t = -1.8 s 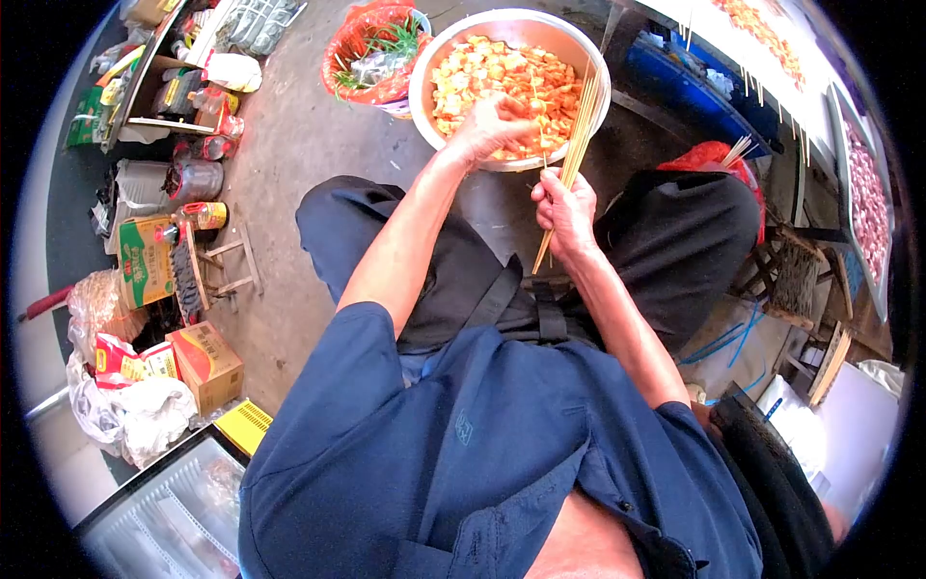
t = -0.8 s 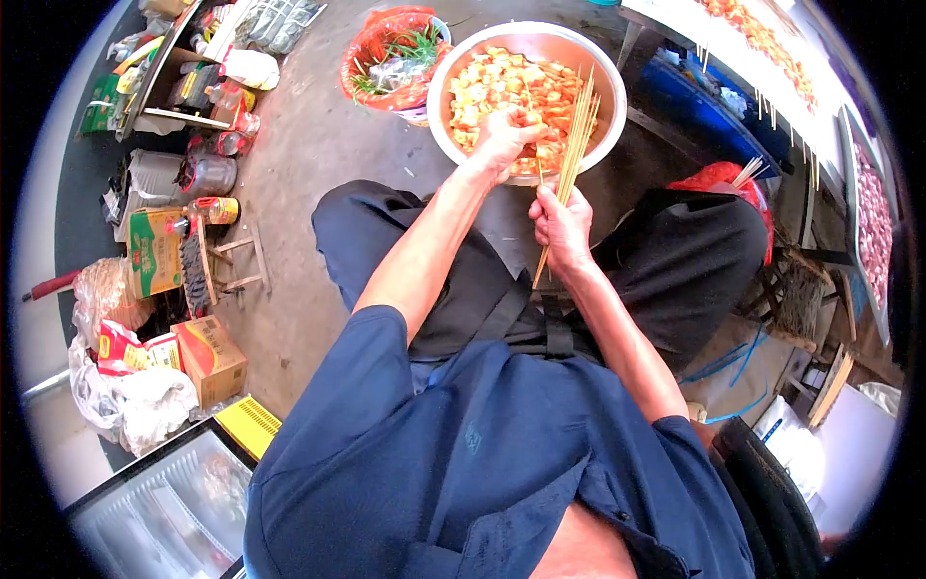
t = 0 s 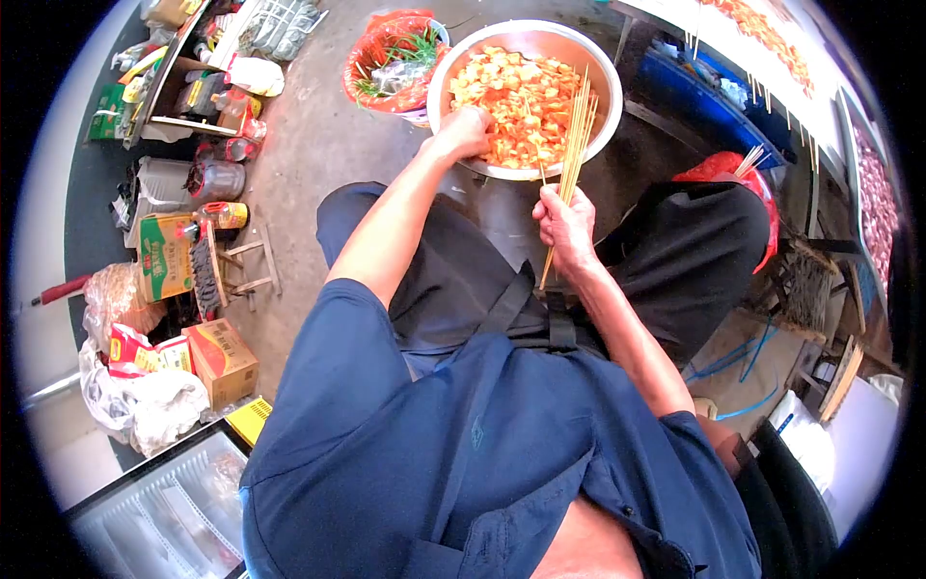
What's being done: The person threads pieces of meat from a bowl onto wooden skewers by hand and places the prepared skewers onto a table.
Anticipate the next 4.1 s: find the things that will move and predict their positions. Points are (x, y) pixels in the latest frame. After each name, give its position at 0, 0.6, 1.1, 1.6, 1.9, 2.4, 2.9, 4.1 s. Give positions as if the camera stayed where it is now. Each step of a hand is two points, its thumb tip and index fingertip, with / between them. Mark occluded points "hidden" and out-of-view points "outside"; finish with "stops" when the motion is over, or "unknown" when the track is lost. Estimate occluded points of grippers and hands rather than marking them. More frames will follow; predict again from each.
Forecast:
bundle of wooden skewers: (572, 165) (570, 173) (557, 178) (554, 179) (556, 180) (559, 180) (561, 183) (573, 168)
wooden meat skewer: (538, 145) (533, 148) (518, 155) (515, 155) (516, 156) (519, 155) (521, 158) (532, 146)
marinated meat piece: (483, 133) (495, 108) (487, 104) (493, 102) (493, 103) (495, 99) (505, 108) (521, 122)
left hand: (479, 138)/(485, 131) (500, 110)/(502, 103) (489, 92)/(493, 83) (487, 92)/(487, 81) (489, 93)/(486, 78) (494, 90)/(489, 76) (507, 103)/(506, 90) (530, 126)/(521, 99)
right hand: (545, 188)/(547, 193) (547, 200)/(547, 202) (536, 207)/(536, 211) (534, 208)/(535, 212) (535, 208)/(536, 211) (537, 209)/(538, 212) (538, 216)/(538, 219) (547, 197)/(547, 201)

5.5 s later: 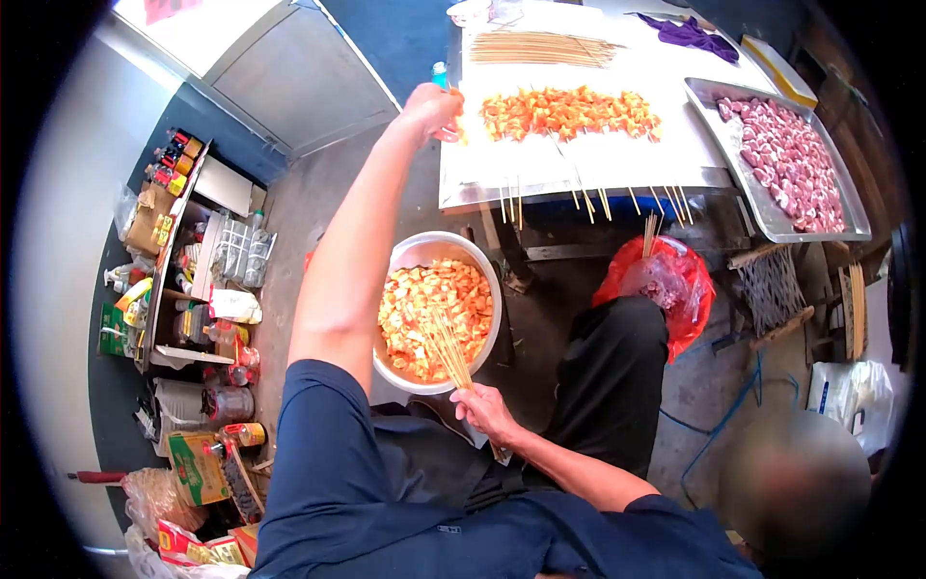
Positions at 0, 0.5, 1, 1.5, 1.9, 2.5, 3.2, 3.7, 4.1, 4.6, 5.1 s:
bundle of wooden skewers: (460, 373) (477, 363) (489, 374) (490, 381) (486, 383) (479, 390) stops
wooden meat skewer: hidden hidden (454, 357) (456, 364) (449, 366) (440, 372) stops
left hand: (466, 103)/(462, 108) (393, 189)/(393, 179) (425, 363)/(426, 356) (429, 364)/(429, 354) (417, 340)/(418, 329) (397, 326)/(398, 319) (398, 324)/(397, 320) (400, 331)/(392, 318) (404, 332)/(396, 326) (401, 330)/(396, 321) (394, 326)/(390, 321)
right hand: (459, 393)/(456, 402) (470, 389)/(470, 389) (476, 400)/(481, 399) (483, 398)/(484, 399) (478, 402)/(480, 404) (473, 409)/(474, 412) stops

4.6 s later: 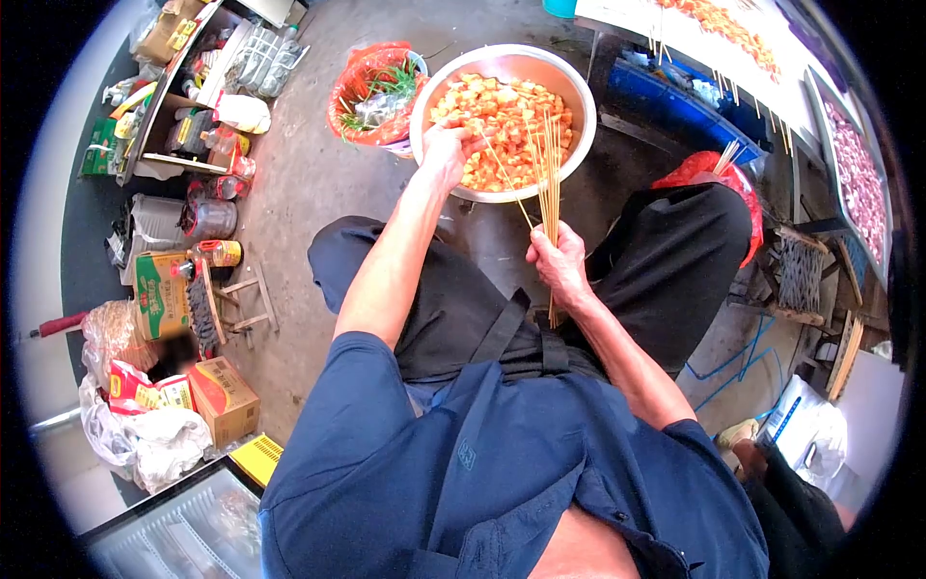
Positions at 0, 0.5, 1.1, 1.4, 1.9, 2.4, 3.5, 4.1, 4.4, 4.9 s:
bundle of wooden skewers: (550, 208) (548, 209) (549, 212) (548, 210) (547, 218) (547, 216) (559, 179) (560, 195) (561, 200) (558, 204)
wooden meat skewer: (509, 182) (507, 182) (511, 185) (508, 186) (511, 194) (511, 191) (527, 150) (524, 166) (525, 173) (520, 176)
marinated meat piece: (476, 127) (472, 125) (481, 127) (475, 129) (489, 141) (495, 143) (533, 162) (528, 182) (532, 188) (529, 194)
left hand: (469, 125)/(465, 116) (464, 118)/(460, 113) (473, 120)/(464, 115) (474, 124)/(463, 116) (494, 139)/(484, 132) (497, 138)/(493, 129) (531, 154)/(522, 154) (487, 184)/(487, 179) (503, 197)/(500, 193) (488, 136)/(495, 135)
right hand: (536, 232)/(534, 237) (534, 233)/(534, 238) (534, 235)/(534, 240) (534, 235)/(532, 240) (530, 245)/(529, 247) (526, 242)/(527, 245) (532, 194)/(535, 196) (534, 215)/(535, 217) (536, 220)/(536, 222) (536, 225)/(536, 228)

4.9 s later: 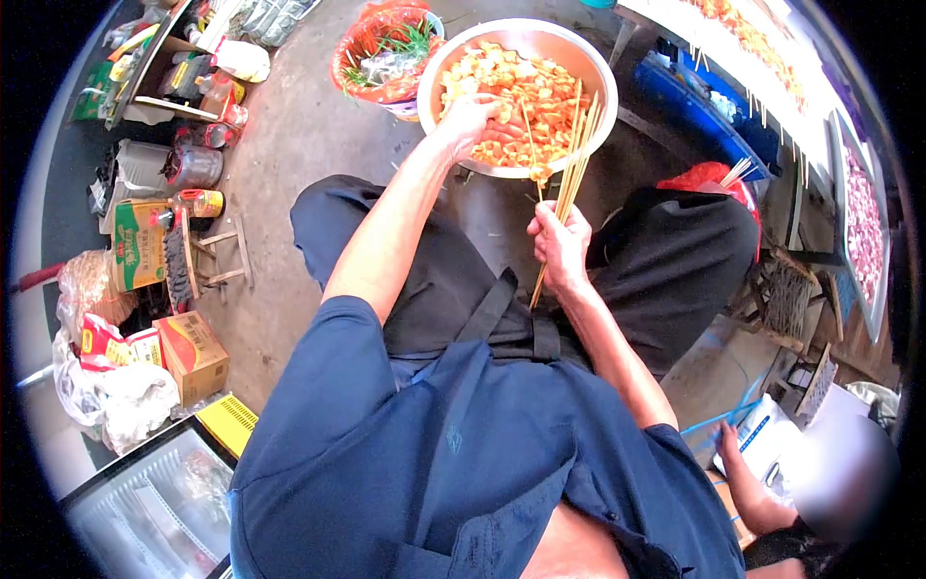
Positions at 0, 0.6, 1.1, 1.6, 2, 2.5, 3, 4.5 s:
wooden meat skewer: (532, 153) (513, 154) (512, 152) (516, 154) (519, 161) (531, 159) (540, 149) (519, 156)
marinated meat piece: (540, 174) (523, 178) (524, 177) (525, 179) (527, 188) (536, 177) (543, 168) (526, 177)
marinated meat piece: (501, 109) (492, 98) (489, 92) (496, 92) (504, 105) (526, 132) (539, 144) hidden
left hand: (504, 108)/(510, 108) (492, 89)/(499, 85) (487, 81)/(492, 75) (494, 85)/(491, 74) (505, 101)/(509, 95) (532, 129)/(532, 125) (542, 139)/(530, 136) (494, 102)/(494, 91)

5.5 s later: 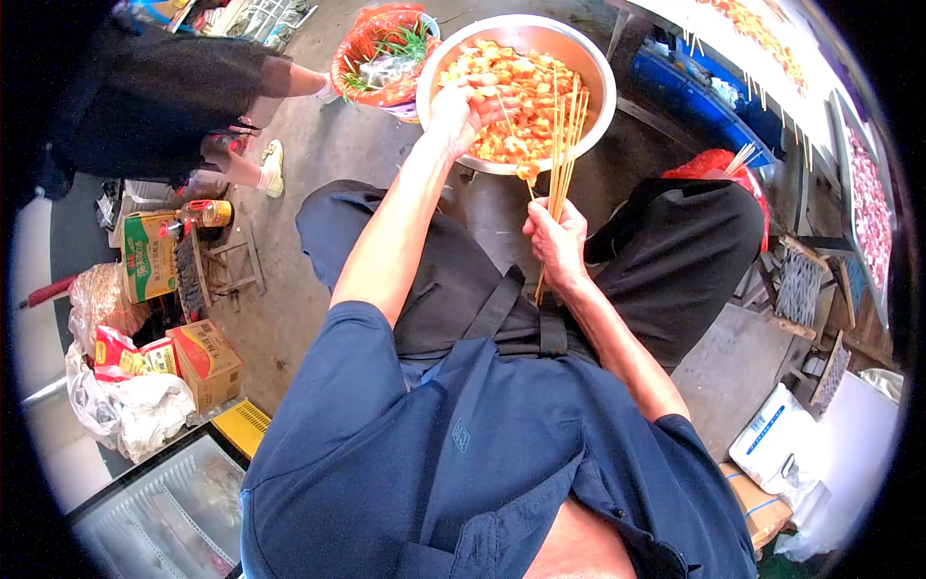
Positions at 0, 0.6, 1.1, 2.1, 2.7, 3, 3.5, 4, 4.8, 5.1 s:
wooden meat skewer: (517, 148) (514, 151) (513, 149) (518, 165) (527, 151) (534, 147) (547, 149) (545, 151) (517, 154) (511, 156)
marinated meat piece: (527, 171) (525, 174) (524, 174) (526, 188) (533, 168) (537, 162) (549, 161) (547, 165) (525, 174) (523, 176)
marinated meat piece: (485, 93) (484, 89) (486, 86) (503, 112) (523, 127) (528, 122) hidden hidden hidden hidden
marinated meat piece: hidden hidden hidden hidden hidden hidden hidden (482, 129) (488, 101) (481, 96)
left hand: (480, 88)/(489, 78) (484, 82)/(487, 64) (484, 81)/(485, 75) (505, 108)/(510, 100) (524, 122)/(534, 117) (534, 124)/(527, 115) (468, 107)/(464, 101) (486, 137)/(484, 129) (490, 94)/(489, 86) (483, 88)/(483, 81)

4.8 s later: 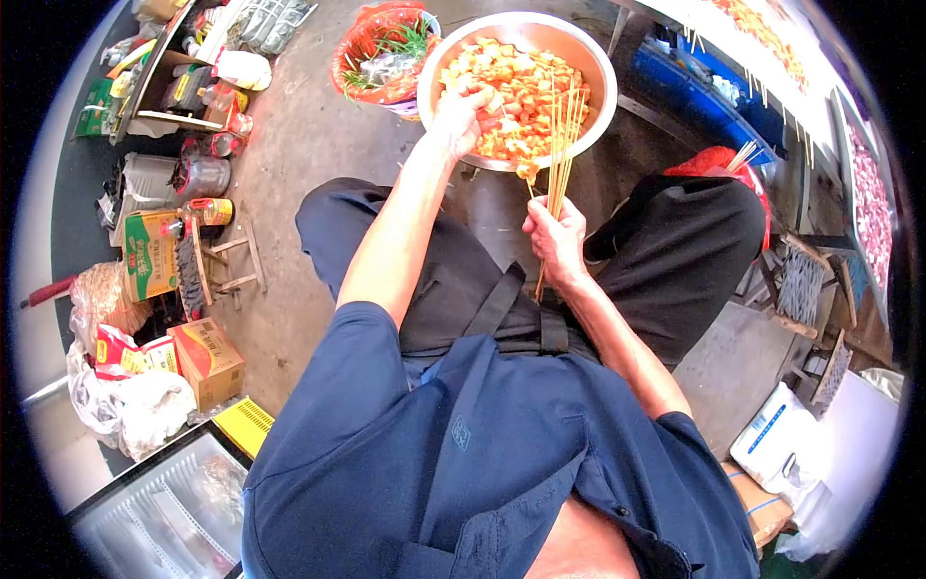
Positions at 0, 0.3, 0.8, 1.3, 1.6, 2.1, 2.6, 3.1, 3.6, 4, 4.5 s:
bundle of wooden skewers: (557, 182) (553, 181) (554, 181) (557, 183) (557, 189) (558, 189) (565, 171) (574, 164) (562, 155) (561, 156) (558, 167)
wooden meat skewer: (518, 151) (512, 153) (512, 151) (514, 152) (517, 157) (519, 170) (529, 151) (513, 127) outside outside outside
marinated meat piece: (527, 171) (524, 173) (525, 174) (527, 178) (527, 184) (526, 193) (535, 172) (584, 54) outside hidden hidden
marinated meat piece: (489, 98) (482, 93) (481, 91) (488, 98) (495, 108) (510, 136) (520, 119) hidden hidden hidden hidden
left hand: (491, 91)/(490, 83) (484, 85)/(484, 78) (482, 80)/(482, 69) (490, 93)/(488, 83) (502, 106)/(500, 98) (517, 128)/(512, 124) (526, 115)/(518, 106) (522, 66)/(521, 59) outside outside outside
right hand: (532, 203)/(532, 207) (530, 204)/(532, 208) (530, 205)/(532, 208) (532, 210)/(532, 214) (531, 216)/(531, 219) (530, 215)/(532, 218) (536, 199)/(536, 202) (562, 184)/(544, 195) (559, 187)/(542, 185) stops

